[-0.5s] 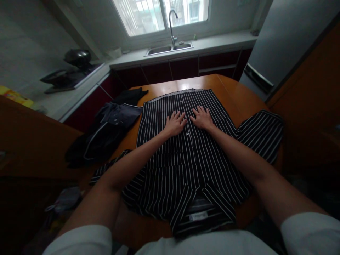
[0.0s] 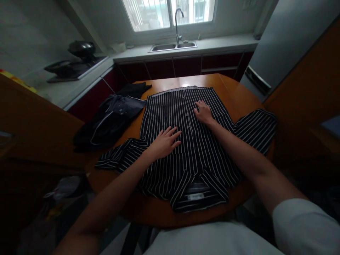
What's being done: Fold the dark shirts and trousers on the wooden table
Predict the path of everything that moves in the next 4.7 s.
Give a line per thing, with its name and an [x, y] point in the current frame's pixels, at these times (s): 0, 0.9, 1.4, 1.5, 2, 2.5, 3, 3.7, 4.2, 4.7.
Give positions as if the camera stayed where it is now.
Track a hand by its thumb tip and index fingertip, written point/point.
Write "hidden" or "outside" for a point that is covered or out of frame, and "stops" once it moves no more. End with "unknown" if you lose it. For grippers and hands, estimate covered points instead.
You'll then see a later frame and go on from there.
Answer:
black shirt with white stripes: [189, 142] [185, 144] [185, 144] [185, 144] [185, 145] [184, 147] [188, 145] stops
left hand: [180, 142]/[181, 132] [144, 158]/[148, 152] [99, 169]/[88, 170] [96, 168]/[87, 170] [106, 168]/[107, 158] [104, 156]/[108, 160] [175, 146]/[181, 146] [136, 160]/[142, 157] [149, 175]/[146, 164] [138, 185]/[145, 176]
right hand: [194, 110]/[195, 103] [198, 135]/[194, 126] [199, 139]/[195, 130] [199, 140]/[195, 131] [195, 139]/[191, 130] [194, 139]/[190, 132] [178, 139]/[177, 139] [181, 134]/[174, 127] [182, 127]/[182, 118] [183, 128]/[182, 120]

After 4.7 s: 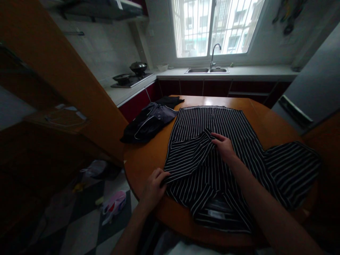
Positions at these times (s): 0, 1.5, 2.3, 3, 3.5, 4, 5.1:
black shirt with white stripes: [214, 159] [216, 158] [216, 158] [214, 158] [211, 158] [208, 155] [207, 154]
left hand: [163, 182]/[171, 175] [181, 154]/[184, 146] [178, 168]/[183, 159] [181, 163]/[185, 155] [198, 142]/[199, 135] stops
right hand: [212, 140]/[211, 133] [214, 144]/[214, 136] [216, 143]/[213, 137] [205, 148]/[207, 138] [203, 149]/[204, 138] [226, 138]/[226, 131] [296, 145]/[290, 142]

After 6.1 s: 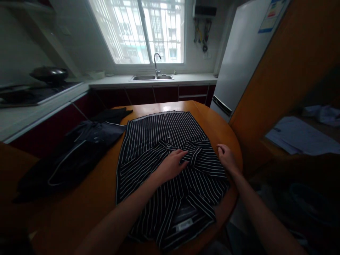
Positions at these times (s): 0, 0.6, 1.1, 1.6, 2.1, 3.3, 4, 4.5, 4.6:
left hand: [188, 162]/[190, 153] [175, 143]/[177, 139] [171, 141]/[173, 139] [169, 147]/[173, 144] [179, 154]/[179, 145] [178, 154]/[179, 145] [174, 151]/[173, 143] [171, 149]/[166, 142] [170, 149]/[166, 142]
right hand: [219, 148]/[215, 146] [223, 146]/[218, 146] [220, 148]/[216, 144] [210, 148]/[206, 141] [204, 150]/[205, 142] [199, 144]/[197, 138] [205, 143]/[205, 136] stops

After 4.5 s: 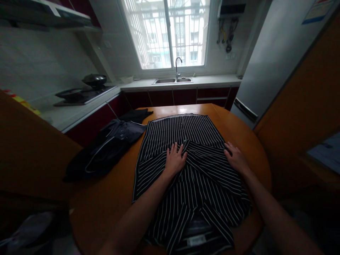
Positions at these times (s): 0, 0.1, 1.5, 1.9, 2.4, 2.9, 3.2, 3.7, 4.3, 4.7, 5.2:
left hand: [186, 153]/[182, 145] [185, 152]/[182, 145] [189, 155]/[190, 147] stops
right hand: [225, 150]/[224, 143] [225, 150]/[224, 144] [230, 149]/[226, 142] stops

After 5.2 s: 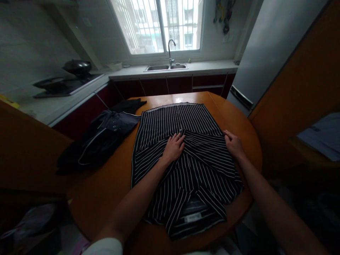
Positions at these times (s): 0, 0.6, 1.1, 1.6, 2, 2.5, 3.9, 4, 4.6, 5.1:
black shirt with white stripes: [184, 157] [185, 158] [185, 157] [185, 157] [185, 158] [185, 158] [184, 161] [184, 160] [183, 154] [184, 150]
right hand: [226, 136]/[223, 131] [208, 145]/[209, 136] [214, 141]/[215, 131] [221, 142]/[222, 134] [209, 145]/[207, 136] [229, 145]/[229, 138] [223, 220]/[211, 204] [223, 220]/[211, 205] [219, 200]/[214, 200] [211, 178]/[209, 174]

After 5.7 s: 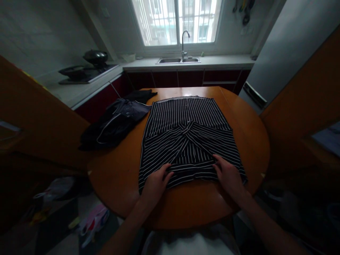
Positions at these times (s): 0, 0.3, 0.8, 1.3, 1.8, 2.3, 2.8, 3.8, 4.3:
left hand: [172, 172]/[172, 165] [159, 176]/[161, 172] [150, 193]/[150, 192] [153, 188]/[155, 186] [196, 189]/[194, 167] [182, 186]/[183, 167] [154, 194]/[180, 179] [150, 188]/[161, 184] [147, 189]/[158, 186]
right hand: [214, 164]/[211, 154] [226, 167]/[222, 162] [238, 179]/[236, 181] [237, 178]/[235, 174] [197, 185]/[196, 165] [209, 181]/[207, 161] [224, 178]/[207, 167] [243, 177]/[228, 174] [243, 182]/[231, 181]

